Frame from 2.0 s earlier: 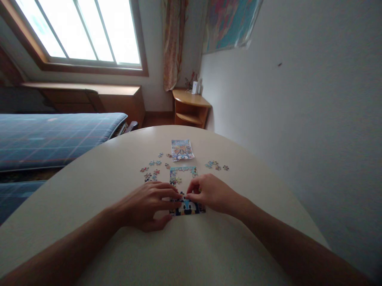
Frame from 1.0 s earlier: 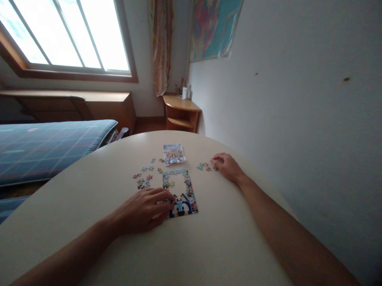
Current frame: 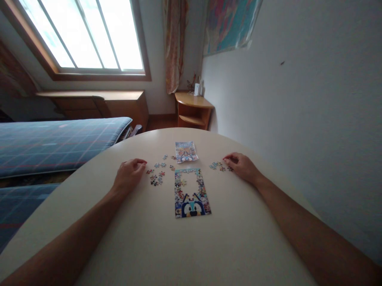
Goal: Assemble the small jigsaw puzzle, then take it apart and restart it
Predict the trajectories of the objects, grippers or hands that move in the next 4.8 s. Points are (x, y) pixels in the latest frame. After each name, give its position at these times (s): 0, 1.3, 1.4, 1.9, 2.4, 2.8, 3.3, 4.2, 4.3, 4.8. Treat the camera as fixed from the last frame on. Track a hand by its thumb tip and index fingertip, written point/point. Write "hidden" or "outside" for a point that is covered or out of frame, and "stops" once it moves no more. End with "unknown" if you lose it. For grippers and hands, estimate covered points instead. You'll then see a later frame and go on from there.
left hand: (144, 162)/(146, 164) (147, 167)/(149, 166) (146, 167)/(149, 166) (164, 177)/(171, 166) (156, 171)/(159, 167) (158, 172)/(160, 173) (159, 174)/(161, 174) (144, 166)/(147, 169) (146, 168)/(148, 170) (151, 171)/(149, 170)

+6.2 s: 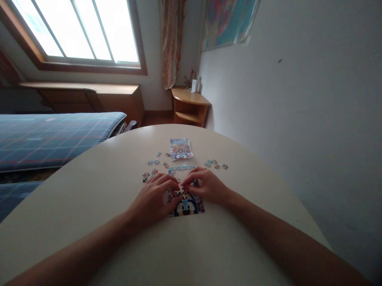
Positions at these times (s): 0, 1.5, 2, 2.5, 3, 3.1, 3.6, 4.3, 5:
reddish jigsaw piece: (180, 186) (209, 168) stops
blue and orange jigsaw piece: (225, 166) (225, 166) (225, 166) (224, 168) (221, 169) (214, 168) (183, 186) (182, 191) (185, 194)
right hand: (185, 187)/(181, 186) (210, 163)/(208, 162) (227, 168)/(225, 162) (227, 171)/(223, 167) (225, 173)/(217, 168) (215, 172)/(208, 170) (186, 187)/(182, 186) (182, 190)/(179, 188) (188, 175)/(184, 170)

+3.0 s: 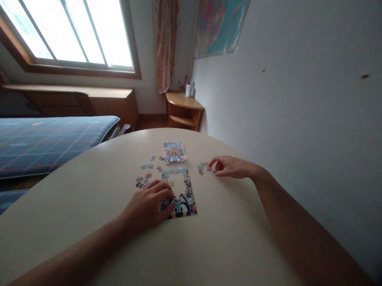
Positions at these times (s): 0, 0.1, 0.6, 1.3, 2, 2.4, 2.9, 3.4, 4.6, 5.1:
blue and orange jigsaw piece: (213, 171) (206, 170) (176, 189) (175, 193) (177, 197) stops
left hand: (172, 203)/(173, 200) (172, 203)/(174, 200) (167, 204)/(173, 201) (168, 204)/(174, 200) (169, 204)/(175, 197) (172, 206)/(181, 198) (172, 207)/(181, 198) (163, 194)/(167, 185) (139, 176)/(141, 177) (142, 190)/(143, 189)
right hand: (216, 174)/(209, 170) (206, 174)/(201, 172) (178, 189)/(175, 188) (175, 193)/(172, 191) (181, 177)/(177, 173) (211, 150)/(210, 148) (213, 153)/(211, 153) (201, 175)/(199, 168) (205, 169)/(202, 168) (205, 167)/(201, 168)

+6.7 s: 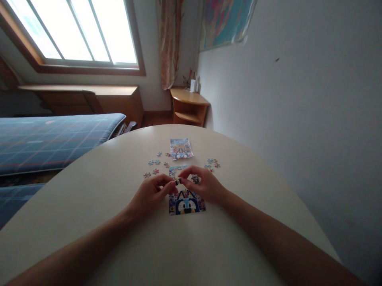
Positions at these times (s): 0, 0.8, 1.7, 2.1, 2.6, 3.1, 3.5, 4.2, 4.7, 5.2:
black and cream jigsaw piece: (178, 181) (179, 181) (178, 181) (179, 182) (178, 182) (178, 182) (178, 181) (182, 185) (184, 187) (185, 188)
left hand: (176, 182)/(176, 188) (174, 180)/(177, 184) (174, 181)/(178, 182) (175, 182)/(177, 183) (174, 182)/(174, 186) (174, 181)/(175, 185) (174, 182)/(175, 186) (175, 186)/(177, 188) (178, 205)/(185, 204) (177, 206)/(185, 204)
right hand: (182, 181)/(180, 178) (182, 183)/(179, 180) (182, 184)/(180, 180) (182, 184)/(179, 180) (181, 184)/(179, 180) (183, 183)/(179, 180) (183, 183)/(179, 179) (187, 184)/(184, 183) (189, 186)/(185, 187) (189, 186)/(186, 188)

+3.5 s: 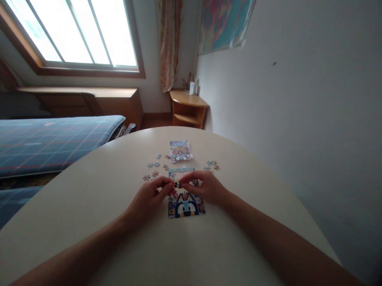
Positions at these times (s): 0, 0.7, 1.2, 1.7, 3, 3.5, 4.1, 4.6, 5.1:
black and cream jigsaw piece: (177, 184) (182, 188) (183, 189) stops
left hand: (173, 184)/(174, 188) (174, 189)/(176, 191) (177, 209)/(184, 207) (176, 209)/(185, 207) (175, 207)/(187, 201) stops
right hand: (182, 186)/(178, 182) (186, 187)/(183, 185) (188, 188)/(184, 190) (188, 189)/(185, 191) (217, 157)/(214, 156) (218, 155)/(214, 154) (217, 170)/(218, 169) (211, 176)/(209, 171) (213, 178)/(213, 178)

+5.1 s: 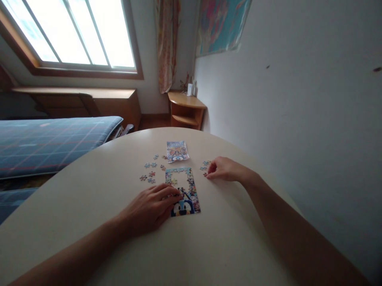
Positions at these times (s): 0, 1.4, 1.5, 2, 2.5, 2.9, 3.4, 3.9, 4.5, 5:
orange multicolored jigsaw piece: hidden (213, 168) (213, 168) (213, 168) (213, 168) (213, 168) (213, 168) (213, 168) (213, 169) (186, 172)
left hand: (171, 205)/(184, 200) (152, 174)/(152, 171) (151, 173)/(152, 169) (134, 166)/(138, 161) (139, 170)/(147, 165) (143, 178)/(143, 174) stops
right hand: (209, 178)/(209, 178) (213, 157)/(212, 153) (213, 157)/(212, 153) (208, 159)/(206, 157) (205, 163)/(201, 163) (206, 162)/(203, 162) (212, 157)/(208, 157) (216, 163)/(216, 163) (213, 171)/(214, 170) (186, 173)/(183, 171)

